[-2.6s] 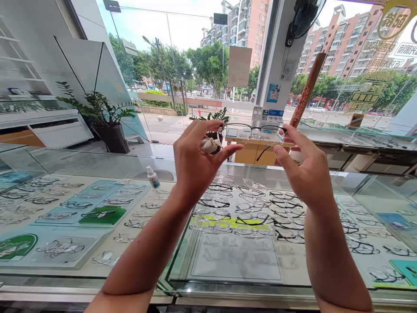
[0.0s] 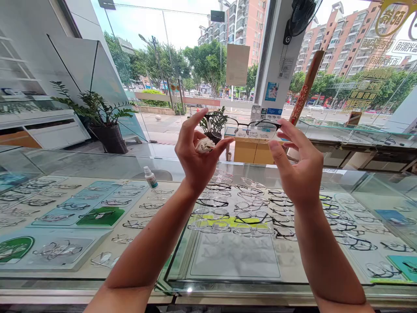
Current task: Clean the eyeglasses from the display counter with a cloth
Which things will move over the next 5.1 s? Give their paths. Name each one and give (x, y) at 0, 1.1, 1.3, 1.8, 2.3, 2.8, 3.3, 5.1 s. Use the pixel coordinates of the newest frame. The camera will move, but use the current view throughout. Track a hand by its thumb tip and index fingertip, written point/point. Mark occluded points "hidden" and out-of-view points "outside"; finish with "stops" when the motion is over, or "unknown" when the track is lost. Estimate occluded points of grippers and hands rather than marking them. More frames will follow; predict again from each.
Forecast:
black half-rim eyeglasses: (248, 129) (256, 131) (255, 132) (254, 130) (252, 138) (254, 150) (258, 142) hidden
beige cleaning cloth: (205, 146) (210, 148) (210, 148) (212, 148) (211, 146) (225, 156) (226, 155) hidden
left hand: (234, 140)/(206, 111) (240, 147)/(217, 116) (240, 148)/(218, 117) (242, 147)/(221, 114) (244, 153)/(224, 117) (251, 166)/(244, 132) (249, 156)/(240, 130) unknown
right hand: (272, 144)/(277, 118) (292, 131)/(285, 130) (292, 131)/(285, 128) (290, 132)/(285, 128) (281, 138)/(275, 135) (256, 157)/(255, 160) (258, 149)/(256, 151) (303, 155)/(310, 166)

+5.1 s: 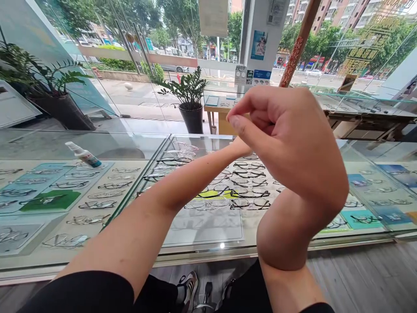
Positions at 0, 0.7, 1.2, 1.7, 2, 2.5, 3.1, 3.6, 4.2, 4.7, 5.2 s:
clear round eyeglasses with tag: hidden hidden hidden hidden (187, 147) (188, 156) (187, 158) (186, 155) (195, 160) (188, 154) (187, 153)
beige cleaning cloth: hidden hidden (208, 198) (168, 197) (109, 166) (127, 168) (136, 168) (130, 169) (151, 173) (132, 170) (124, 170)
right hand: (234, 119)/(238, 134) (236, 103)/(244, 142) (212, 122)/(192, 131) (230, 148)/(237, 164) (195, 147)/(211, 160) (188, 166)/(200, 167) (186, 167)/(193, 167) (200, 157)/(205, 159) (202, 159)/(221, 146) (216, 162)/(217, 150) (202, 165)/(206, 153)

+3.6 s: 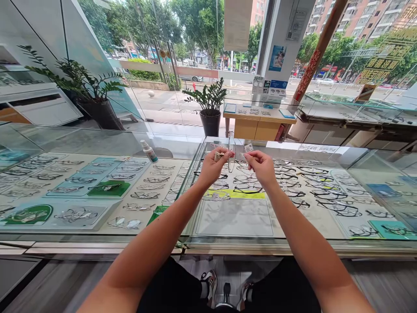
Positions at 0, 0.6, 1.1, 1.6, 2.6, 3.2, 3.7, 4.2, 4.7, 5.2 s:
clear round eyeglasses with tag: (232, 152) (239, 157) (233, 152) (233, 151) (246, 152) (243, 155) (245, 153) (246, 151) (249, 150) (240, 158)
beige cleaning cloth: (218, 156) (226, 162) (219, 157) (218, 156) (183, 168) (177, 166) (170, 164) stops
small white spray bottle: (149, 151) (149, 151) (149, 151) (149, 151) (149, 151) (151, 148) (152, 144) (153, 141) (214, 157) (221, 155)
left hand: (233, 152)/(230, 156) (240, 159)/(236, 164) (233, 152)/(231, 156) (233, 151)/(230, 155) (190, 153)/(186, 153) (167, 147)/(156, 142) unknown
right hand: (245, 155)/(245, 157) (244, 157)/(261, 146) (254, 160)/(258, 149) (244, 162)/(247, 152) (238, 163)/(238, 157) (239, 162)/(237, 160) (241, 160)/(237, 159) (242, 158)/(238, 157) (246, 155)/(241, 157) (239, 160)/(233, 167)

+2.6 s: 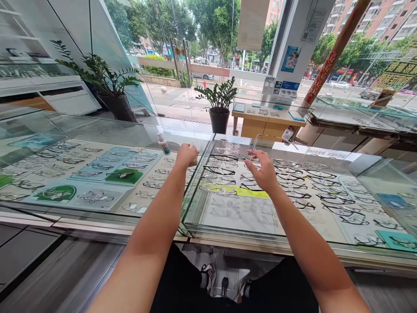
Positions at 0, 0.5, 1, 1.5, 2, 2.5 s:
beige cleaning cloth: (194, 161) (189, 158) (183, 156) stops
small white spray bottle: (164, 144) (165, 140) (166, 137) (167, 134) (226, 151) (232, 150)
left hand: (199, 148)/(195, 148) (179, 141)/(170, 135) unknown
right hand: (246, 160)/(246, 155) (247, 160)/(245, 157) (249, 157)/(245, 157) (250, 155)/(246, 155) (255, 152)/(249, 155) (248, 157)/(241, 163)

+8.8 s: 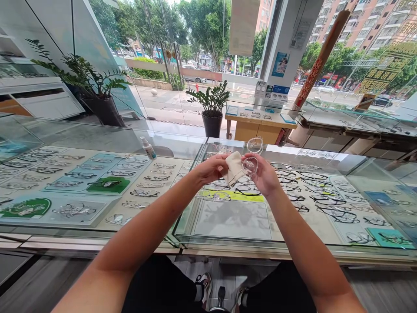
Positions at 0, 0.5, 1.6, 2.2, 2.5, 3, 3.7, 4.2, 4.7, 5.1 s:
beige cleaning cloth: (235, 168) (234, 170) (241, 171) (242, 174) (242, 173) (243, 172) (238, 175) (241, 172) stops
left hand: (229, 169)/(237, 160) (237, 164)/(237, 165) (244, 163)/(236, 164) (248, 166)/(246, 168) (248, 168)/(248, 175) (250, 176)/(249, 172) (249, 166)/(246, 175) (242, 159)/(248, 161) (244, 160)/(247, 166) (248, 164)/(245, 178)
right hand: (254, 153)/(247, 156) (253, 154)/(245, 157) (253, 154)/(246, 155) (252, 155)/(242, 156) (251, 156)/(241, 158) (250, 156)/(240, 159) (246, 159)/(235, 161) (254, 154)/(245, 155) (251, 156)/(241, 154) (251, 156)/(241, 155)

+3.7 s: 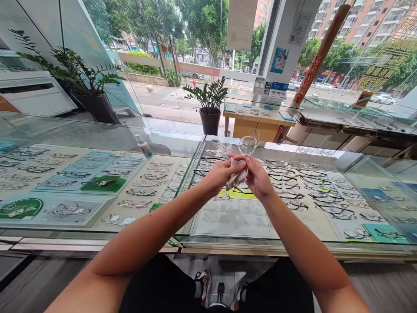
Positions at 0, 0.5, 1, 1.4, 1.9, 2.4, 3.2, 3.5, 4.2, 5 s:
clear round eyeglasses with tag: (245, 155) (252, 152) (249, 153) (250, 152) (249, 152) (247, 152) (246, 153) (247, 154) (245, 155) (240, 166)
beige cleaning cloth: (237, 173) (240, 170) (241, 170) (241, 170) (244, 166) (242, 168) (242, 170) (243, 168) (239, 169) (236, 156)
left hand: (248, 164)/(245, 173) (240, 157)/(247, 159) (244, 158)/(246, 164) (247, 163)/(244, 177) (248, 170)/(248, 167) (252, 170)/(245, 165) (244, 157)/(242, 166) (251, 173)/(244, 170) (242, 155)/(246, 163) (232, 146)/(237, 155)
right hand: (245, 157)/(234, 159) (253, 152)/(244, 153) (250, 154)/(239, 152) (250, 154)/(239, 153) (250, 153)/(240, 151) (249, 153)/(237, 152) (248, 155)/(236, 153) (248, 154)/(239, 155) (246, 156)/(240, 156) (239, 164)/(235, 168)

